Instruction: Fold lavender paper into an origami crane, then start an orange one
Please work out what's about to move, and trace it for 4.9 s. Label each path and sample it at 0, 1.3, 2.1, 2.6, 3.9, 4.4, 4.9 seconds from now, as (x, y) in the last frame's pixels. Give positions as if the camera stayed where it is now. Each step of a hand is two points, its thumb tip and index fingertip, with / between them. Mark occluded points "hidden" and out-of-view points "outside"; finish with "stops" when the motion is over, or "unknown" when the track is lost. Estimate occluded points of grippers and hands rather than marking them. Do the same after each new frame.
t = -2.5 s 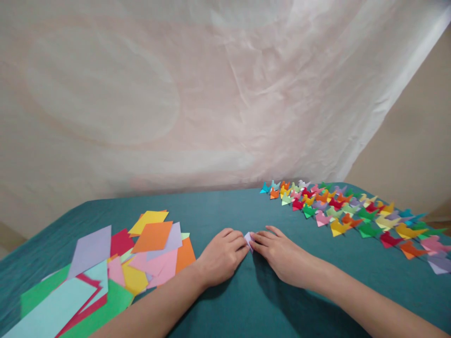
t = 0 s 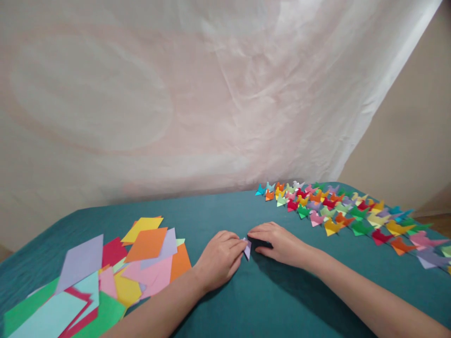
left hand: (242, 256)/(251, 248) (243, 246)/(246, 240) (249, 256)/(251, 251) (245, 256)/(250, 253) stops
right hand: (259, 249)/(247, 238) (252, 242)/(250, 245) (251, 241)/(250, 246) (250, 239)/(251, 243) (250, 237)/(250, 238) (252, 243)/(246, 243) (251, 250)/(245, 248)

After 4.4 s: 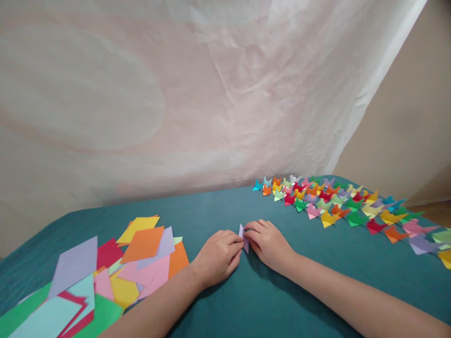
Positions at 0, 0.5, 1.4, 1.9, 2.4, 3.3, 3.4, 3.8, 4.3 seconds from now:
left hand: (241, 253)/(249, 250) (242, 254)/(247, 251) (244, 258)/(247, 254) (243, 259)/(248, 250) (244, 263)/(248, 251) stops
right hand: (250, 238)/(244, 239) (249, 245)/(243, 243) (247, 241)/(243, 237) (246, 235)/(240, 230) (256, 237)/(241, 232) (253, 244)/(244, 237) (252, 243)/(242, 235) (249, 237)/(241, 231) (266, 237)/(243, 234)

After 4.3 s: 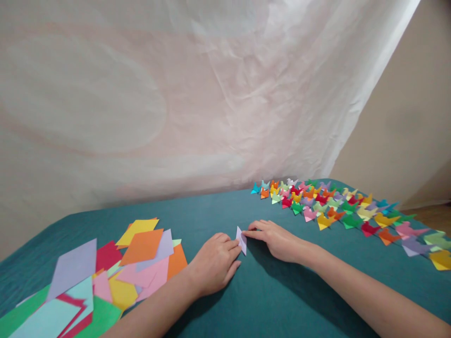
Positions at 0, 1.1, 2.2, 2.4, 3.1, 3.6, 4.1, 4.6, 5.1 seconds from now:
left hand: (241, 264)/(244, 254) (240, 254)/(241, 243) (241, 254)/(250, 240) (241, 255)/(249, 242) (246, 268)/(248, 243) (247, 269)/(248, 244) (247, 273)/(250, 250) stops
right hand: (264, 239)/(242, 236) (251, 251)/(248, 248) (253, 250)/(250, 250) (253, 250)/(249, 248) (265, 247)/(247, 246) (258, 248)/(247, 244) (253, 249)/(245, 243) (250, 246)/(241, 238) (249, 241)/(238, 234)

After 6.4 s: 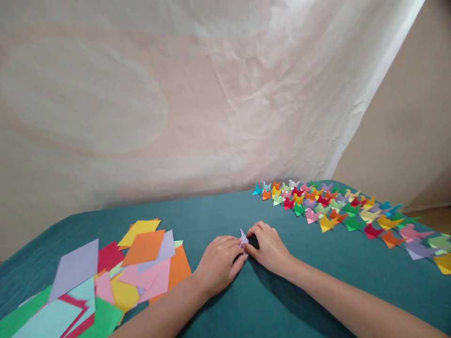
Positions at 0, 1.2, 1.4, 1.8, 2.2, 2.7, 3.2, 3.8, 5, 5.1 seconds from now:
left hand: (246, 257)/(248, 255) (241, 242)/(241, 245) (241, 241)/(239, 243) (239, 239)/(241, 241) (239, 239)/(241, 243) (233, 231)/(242, 238) (242, 243)/(241, 247) (237, 235)/(240, 249) (240, 239)/(239, 247) (241, 242)/(241, 250)
right hand: (246, 244)/(249, 239) (245, 243)/(245, 245) (246, 244)/(245, 246) (248, 242)/(246, 244) (248, 242)/(246, 245) (248, 241)/(248, 245) (246, 246)/(247, 249) (245, 244)/(248, 250) (247, 238)/(246, 230) (249, 237)/(247, 230)

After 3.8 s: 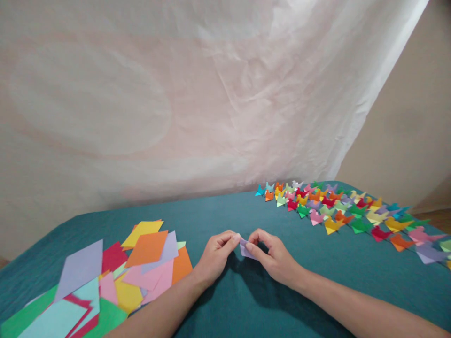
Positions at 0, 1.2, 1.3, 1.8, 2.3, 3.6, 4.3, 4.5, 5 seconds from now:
left hand: (240, 236)/(243, 250) (244, 241)/(243, 248) (245, 243)/(244, 251) (240, 242)/(242, 240) (238, 248)/(242, 245) (243, 251)/(251, 245) (241, 247)/(247, 246) (241, 242)/(244, 244) (243, 250)/(249, 242)
right hand: (249, 246)/(252, 252) (251, 240)/(249, 231) (252, 238)/(250, 231) (254, 236)/(255, 238) (252, 239)/(251, 241) (254, 250)/(247, 241) (253, 248)/(245, 246) (248, 239)/(247, 244) (248, 239)/(250, 241)

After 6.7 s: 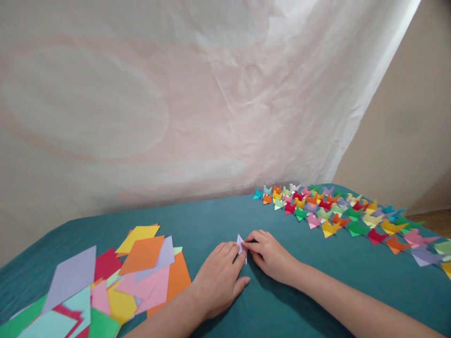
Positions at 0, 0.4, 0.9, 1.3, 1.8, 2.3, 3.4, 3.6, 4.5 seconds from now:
left hand: (249, 281)/(250, 254) (252, 280)/(252, 253) (254, 281)/(250, 254) (255, 285)/(249, 257) (256, 289)/(249, 260) (256, 293)/(249, 258) (257, 290)/(255, 267) (255, 288)/(254, 280) (244, 276)/(255, 265)
right hand: (252, 250)/(240, 249) (256, 248)/(241, 249) (253, 249)/(244, 252) (250, 259)/(247, 256) (249, 255)/(244, 249) (245, 247)/(241, 243) (255, 242)/(238, 237) (255, 242)/(238, 237) (250, 242)/(238, 237)

